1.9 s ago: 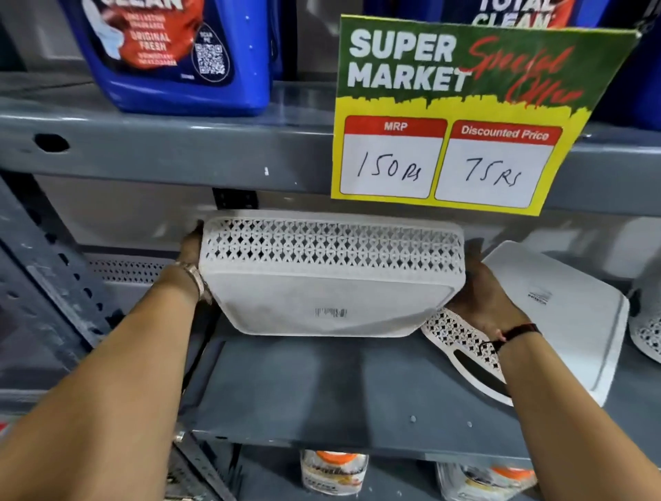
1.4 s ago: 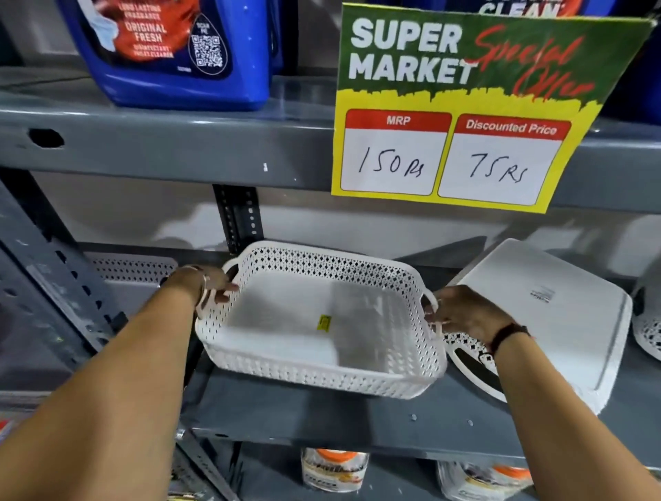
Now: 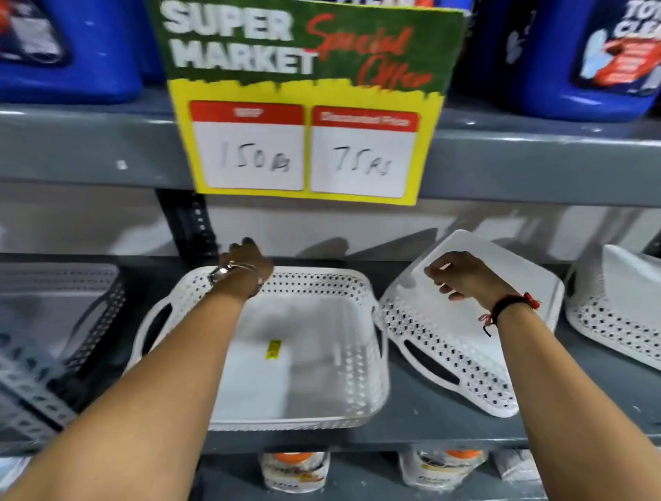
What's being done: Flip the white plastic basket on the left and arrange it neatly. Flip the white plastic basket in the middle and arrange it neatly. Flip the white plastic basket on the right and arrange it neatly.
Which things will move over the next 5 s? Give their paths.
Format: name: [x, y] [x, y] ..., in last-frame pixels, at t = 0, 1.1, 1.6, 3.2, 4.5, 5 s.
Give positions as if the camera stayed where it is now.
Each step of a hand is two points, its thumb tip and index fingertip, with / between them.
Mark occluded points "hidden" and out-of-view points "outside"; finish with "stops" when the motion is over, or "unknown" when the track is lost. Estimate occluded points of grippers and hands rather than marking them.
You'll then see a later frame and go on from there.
white perforated plastic basket: [271, 346] [293, 343] stops
white perforated plastic basket: [470, 320] [583, 279] [655, 320] outside stops
white perforated plastic basket: [623, 303] [623, 303] [623, 303] [621, 331] [654, 316] [651, 342]
left hand: [263, 265]/[246, 258] [420, 254]/[397, 268] [421, 285]/[425, 295] [631, 253]/[587, 253] [626, 285]/[615, 291] [612, 307]/[640, 318]
right hand: [424, 268]/[427, 273] [579, 222]/[534, 251] [619, 308]/[607, 306] outside outside outside

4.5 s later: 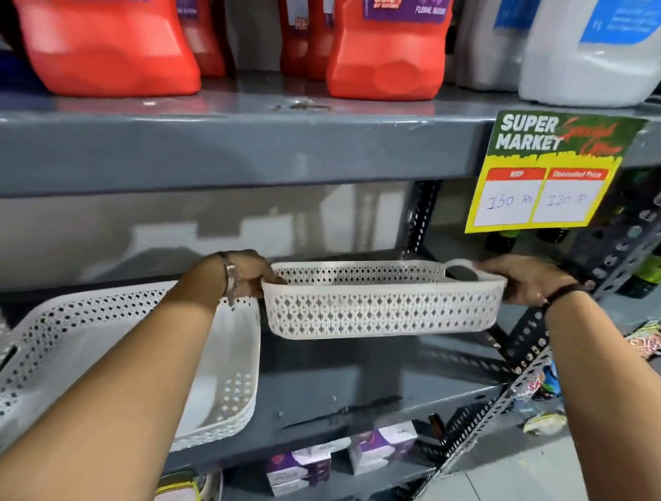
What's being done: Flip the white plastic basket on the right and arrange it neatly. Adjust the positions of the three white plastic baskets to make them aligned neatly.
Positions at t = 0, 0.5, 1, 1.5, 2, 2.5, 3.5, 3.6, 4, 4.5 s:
white perforated plastic basket: [114, 362] [114, 362] [114, 362] [114, 362] outside [42, 373] [93, 354] [91, 364] [102, 380] [116, 376]
white perforated plastic basket: [382, 300] [380, 326] [381, 330] [389, 325] [389, 325] [389, 325] [365, 306] [366, 312] [366, 321] [358, 322]
left hand: [280, 280]/[282, 286] [266, 305]/[273, 314] [261, 293]/[256, 301] [8, 375]/outside outside [3, 340]/[10, 338] [11, 329]/[17, 324] [3, 338]/[12, 330] outside/[2, 354] outside
right hand: [475, 278]/[472, 281] [476, 318]/[480, 316] [458, 304]/[473, 293] [225, 338]/[278, 318] [242, 326]/[266, 322] [251, 310]/[262, 292] [251, 297]/[257, 280] [251, 302]/[259, 285] [251, 310]/[260, 293] [250, 309]/[259, 292]

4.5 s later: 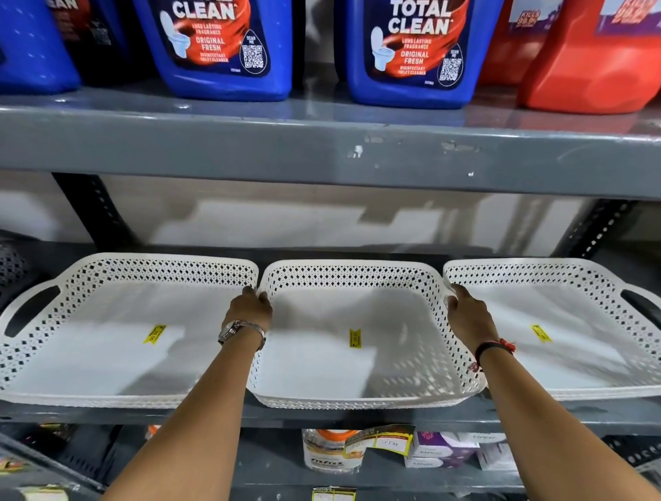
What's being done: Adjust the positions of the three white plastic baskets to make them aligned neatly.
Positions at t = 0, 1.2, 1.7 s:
white perforated plastic basket: [556, 327] [567, 337] [567, 337]
left hand: [262, 291]/[252, 294] [251, 313]/[258, 271] [269, 295]/[255, 269]

